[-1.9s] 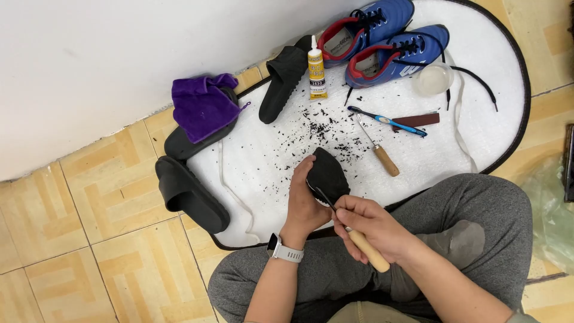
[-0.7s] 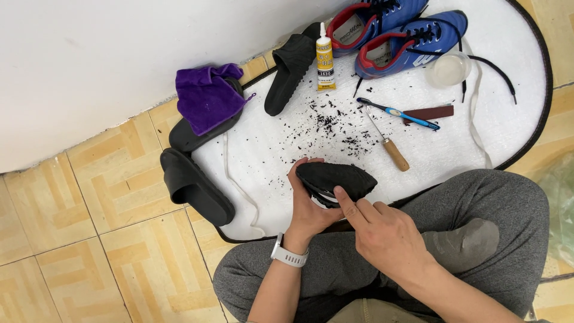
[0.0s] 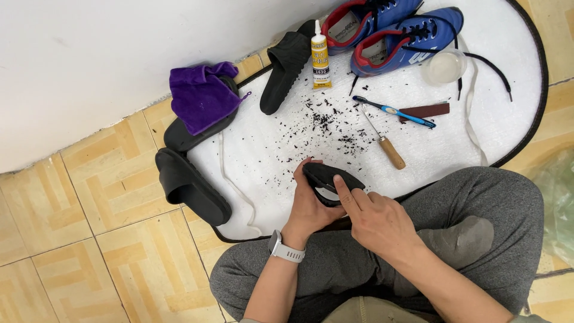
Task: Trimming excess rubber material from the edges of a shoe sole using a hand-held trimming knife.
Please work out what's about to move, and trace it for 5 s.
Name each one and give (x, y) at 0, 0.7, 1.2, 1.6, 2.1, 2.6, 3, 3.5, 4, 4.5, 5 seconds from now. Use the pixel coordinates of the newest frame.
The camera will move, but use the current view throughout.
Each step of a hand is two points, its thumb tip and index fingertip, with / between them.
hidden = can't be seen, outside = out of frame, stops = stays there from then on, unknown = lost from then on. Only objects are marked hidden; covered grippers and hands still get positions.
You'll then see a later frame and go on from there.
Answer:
black rubber slide sandal: (330, 180) (331, 181) (332, 183) (334, 183) (334, 184) (335, 185) (333, 182) (331, 183) (332, 184) (330, 182) (344, 192)
trimming knife with pale wooden handle: (337, 197) (337, 195) (339, 197) (363, 228) (373, 233) (373, 232) (363, 221) (366, 228) (367, 229) (360, 224) (378, 223)
left hand: (349, 205)/(310, 161) (351, 205)/(310, 160) (352, 207)/(313, 162) (353, 209)/(314, 162) (353, 210)/(314, 162) (354, 210)/(315, 162) (351, 206)/(312, 160) (349, 208)/(310, 162) (351, 207)/(313, 162) (351, 205)/(311, 162) (336, 179)/(341, 166)
right hand: (363, 204)/(336, 178) (364, 212)/(336, 177) (367, 211)/(339, 177) (355, 213)/(342, 181) (355, 213)/(339, 178) (355, 212)/(340, 180) (352, 205)/(342, 174) (347, 208)/(337, 178) (348, 208)/(338, 180) (347, 207)/(343, 172) (365, 209)/(354, 175)

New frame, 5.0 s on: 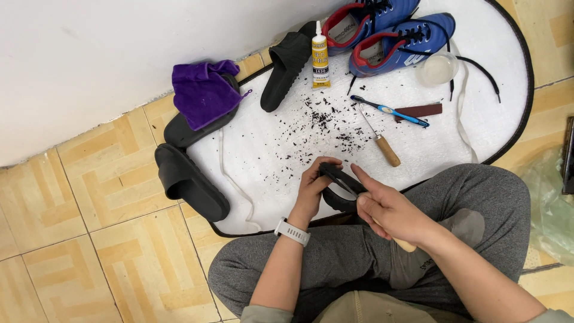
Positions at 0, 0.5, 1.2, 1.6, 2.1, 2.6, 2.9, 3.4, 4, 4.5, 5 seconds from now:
black rubber slide sandal: (342, 187) (350, 194) (338, 189) (334, 186) (334, 186) (337, 183) (323, 177) stops
trimming knife with pale wooden handle: (375, 215) (358, 198) (358, 193) (356, 192) (353, 187) (357, 185) (339, 184) (343, 176) (341, 176) stops
left hand: (335, 174)/(339, 161) (342, 174)/(350, 170) (333, 176)/(331, 171) (328, 174)/(326, 169) (330, 173)/(327, 168) (331, 174)/(330, 164) (318, 169)/(318, 161) (314, 163)/(314, 156) stops
right hand: (362, 202)/(353, 169) (382, 201)/(354, 175) (373, 196)/(351, 167) (365, 193)/(347, 165) (367, 195)/(342, 166) (364, 189)/(351, 159) (357, 187)/(336, 173) (362, 181)/(341, 163) (366, 180)/(339, 165) (361, 178)/(332, 162) (357, 182)/(328, 164)

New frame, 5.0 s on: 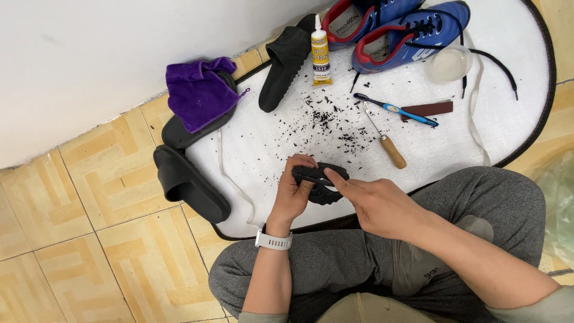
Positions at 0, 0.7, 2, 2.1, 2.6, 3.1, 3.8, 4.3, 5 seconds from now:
trimming knife with pale wooden handle: (337, 186) (363, 204) (372, 178) (370, 178) (364, 174) (362, 177) (357, 178) (365, 172) (363, 180)
left hand: (313, 173)/(312, 167) (314, 172)/(311, 165) (311, 172)/(309, 164) (311, 172)/(309, 165) (311, 172)/(309, 163) (310, 171)/(307, 163) (309, 171)/(307, 166) (303, 168)/(303, 161) (307, 170)/(306, 164)
right hand: (358, 193)/(327, 174) (355, 189)/(329, 173) (357, 171)/(344, 168) (354, 171)/(346, 172) (354, 173)/(347, 174) (349, 177)/(348, 182) (339, 177)/(337, 186) (352, 168)/(348, 174) (345, 170)/(341, 183)

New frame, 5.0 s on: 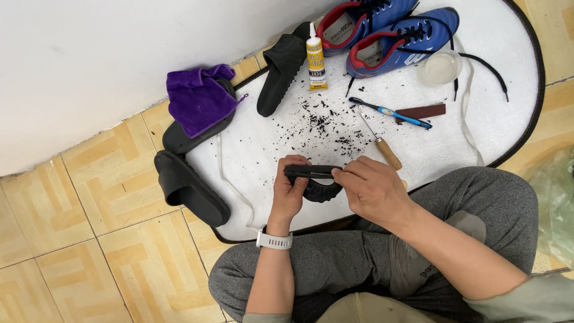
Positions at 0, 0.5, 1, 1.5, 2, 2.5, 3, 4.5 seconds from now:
black rubber slide sandal: (316, 179) (320, 182) (318, 181) (317, 182) (316, 181) (316, 181) (313, 184) (303, 178)
trimming knife with pale wooden handle: (358, 180) (351, 176) (358, 182) (360, 182) (351, 181) (347, 178) (344, 182) (352, 178)
left hand: (304, 172)/(303, 166) (310, 174)/(307, 166) (305, 172)/(304, 166) (304, 172)/(304, 166) (305, 171)/(303, 167) (304, 171)/(303, 166) (310, 174)/(306, 165) (290, 171)/(291, 164)
right hand: (341, 171)/(336, 183) (334, 171)/(330, 175) (340, 171)/(336, 180) (345, 170)/(340, 185) (337, 172)/(337, 187) (337, 174)/(334, 181) (310, 172)/(312, 176) (333, 172)/(328, 179)

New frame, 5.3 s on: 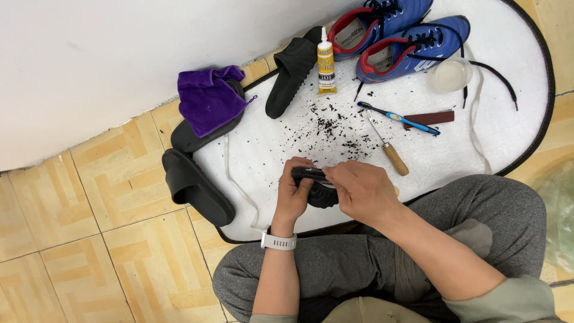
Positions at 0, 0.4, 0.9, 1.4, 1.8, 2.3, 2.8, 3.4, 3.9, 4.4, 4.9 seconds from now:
trimming knife with pale wooden handle: (351, 183) (362, 183) (361, 178) (362, 179) (361, 180) (361, 178) (363, 183) (359, 185) (351, 185) (363, 179) (358, 181)
left hand: (310, 173)/(309, 169) (310, 180)/(301, 167) (317, 184)/(309, 171) (315, 180)/(308, 170) (313, 179)/(306, 170) (314, 182)/(308, 172) (318, 183)/(310, 175) stops
right hand: (338, 171)/(331, 181) (346, 175)/(335, 183) (349, 170)/(333, 180) (342, 175)/(335, 180) (335, 178)/(331, 180) (346, 177)/(335, 182) (351, 181)/(332, 186) (344, 179)/(331, 184) (334, 184)/(335, 188) (334, 178)/(331, 180) (342, 174)/(340, 189)

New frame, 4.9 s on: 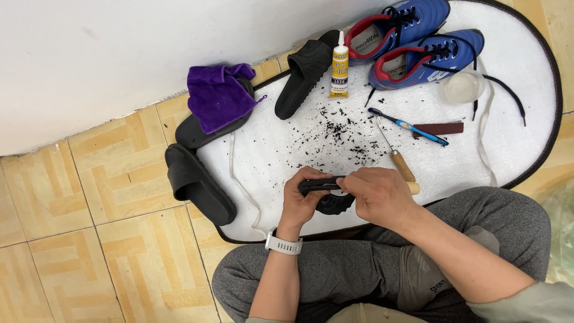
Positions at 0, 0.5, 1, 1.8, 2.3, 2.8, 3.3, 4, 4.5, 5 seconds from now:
left hand: (329, 188)/(322, 180) (328, 184)/(321, 177) (329, 186)/(322, 182) (329, 188)/(322, 179) (321, 184)/(315, 176) (323, 185)/(317, 176) (327, 184)/(321, 178) (329, 186)/(322, 180) (330, 190)/(323, 181) (335, 198)/(330, 190)
right hand: (355, 179)/(352, 194) (349, 181)/(344, 187) (355, 183)/(347, 193) (359, 180)/(353, 193) (361, 175)/(350, 190) (356, 177)/(346, 187) (357, 178)/(350, 192) (358, 183)/(350, 193) (348, 192)/(348, 197) (368, 182)/(363, 193)

